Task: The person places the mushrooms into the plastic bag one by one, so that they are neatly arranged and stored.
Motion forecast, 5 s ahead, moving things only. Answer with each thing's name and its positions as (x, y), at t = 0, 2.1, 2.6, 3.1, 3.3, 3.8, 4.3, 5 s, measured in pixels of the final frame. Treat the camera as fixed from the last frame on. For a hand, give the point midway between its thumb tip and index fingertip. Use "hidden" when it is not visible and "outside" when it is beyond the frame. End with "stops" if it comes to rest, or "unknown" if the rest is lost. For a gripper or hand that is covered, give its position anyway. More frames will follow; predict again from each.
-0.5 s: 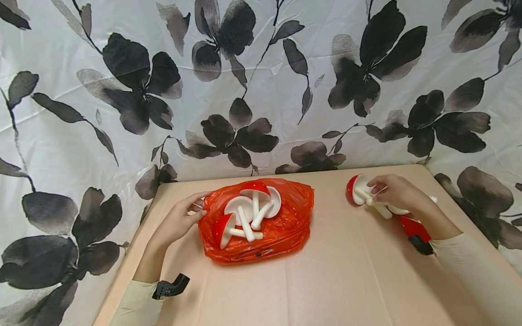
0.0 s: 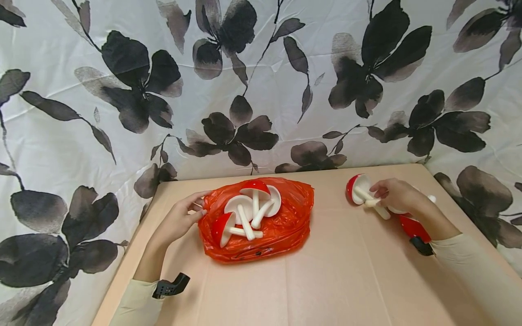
red-capped toy mushroom with white stem: hidden (397, 191) (394, 185) (392, 179) (387, 168) (386, 154) (374, 152) (358, 153)
right hand: (375, 200) (417, 192) unknown

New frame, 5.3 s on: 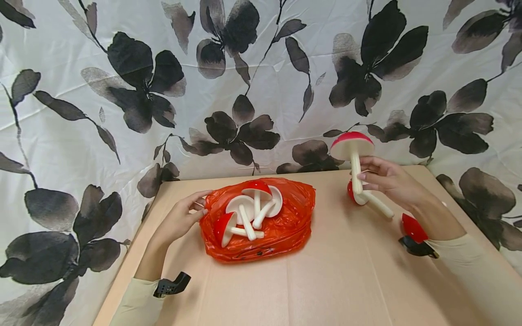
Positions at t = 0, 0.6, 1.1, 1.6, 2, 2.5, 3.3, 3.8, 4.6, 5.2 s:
red-capped toy mushroom with white stem: (353, 153) (341, 154) (327, 159) (309, 169) (300, 177) (294, 196) (283, 202) (292, 199) (283, 204) (283, 215)
right hand: (357, 171) (346, 171) (333, 176) (319, 184) (315, 189) (307, 195) (300, 194) (292, 180) (275, 181) (272, 198)

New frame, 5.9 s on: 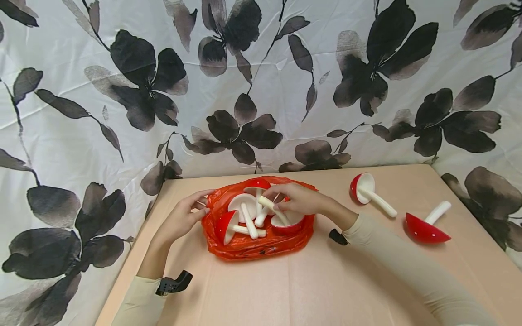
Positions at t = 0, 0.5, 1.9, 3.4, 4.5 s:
red-capped toy mushroom with white stem: (283, 218) (283, 214) (287, 206) stops
right hand: (266, 205) (266, 207) (287, 191) (350, 183) (367, 183)

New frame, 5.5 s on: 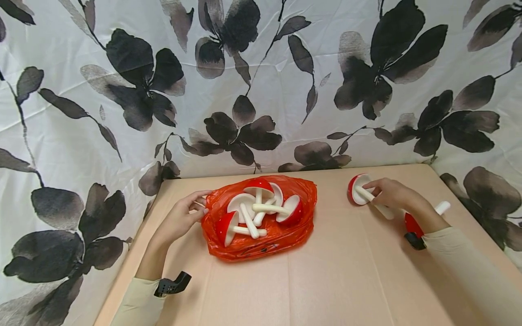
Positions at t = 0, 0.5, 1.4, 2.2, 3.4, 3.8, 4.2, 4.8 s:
red-capped toy mushroom with white stem: (364, 193) (363, 193) (360, 194) (355, 191) (342, 180) (333, 181) (327, 181) (314, 182)
right hand: (368, 196) (367, 197) (364, 196) (358, 190) (343, 181) (335, 181) (327, 182) (313, 184)

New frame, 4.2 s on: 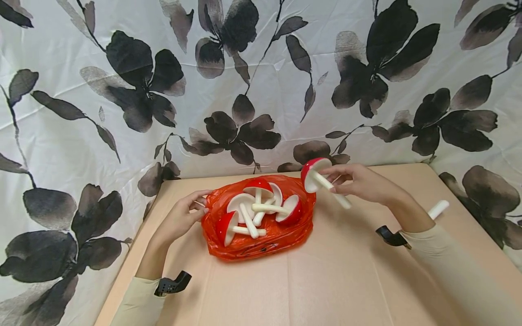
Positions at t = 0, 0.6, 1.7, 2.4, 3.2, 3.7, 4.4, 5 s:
red-capped toy mushroom with white stem: (321, 178) (306, 179) (268, 188) (247, 198) (229, 203) (229, 203) stops
right hand: (325, 183) (311, 184) (273, 193) (250, 204) (230, 208) (229, 210) (226, 218) (235, 213)

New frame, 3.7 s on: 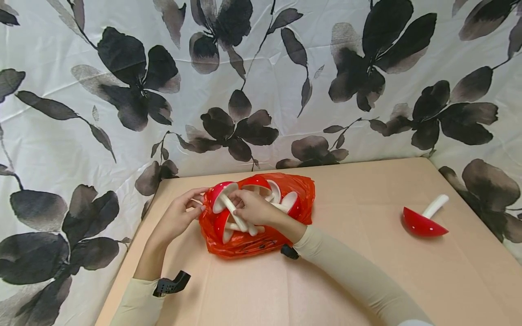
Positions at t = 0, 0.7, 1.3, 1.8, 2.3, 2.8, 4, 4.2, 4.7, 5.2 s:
right hand: (227, 208) (224, 215) (233, 210) (249, 201) (268, 196) (287, 189) (343, 184) (352, 184) (374, 187) (393, 189)

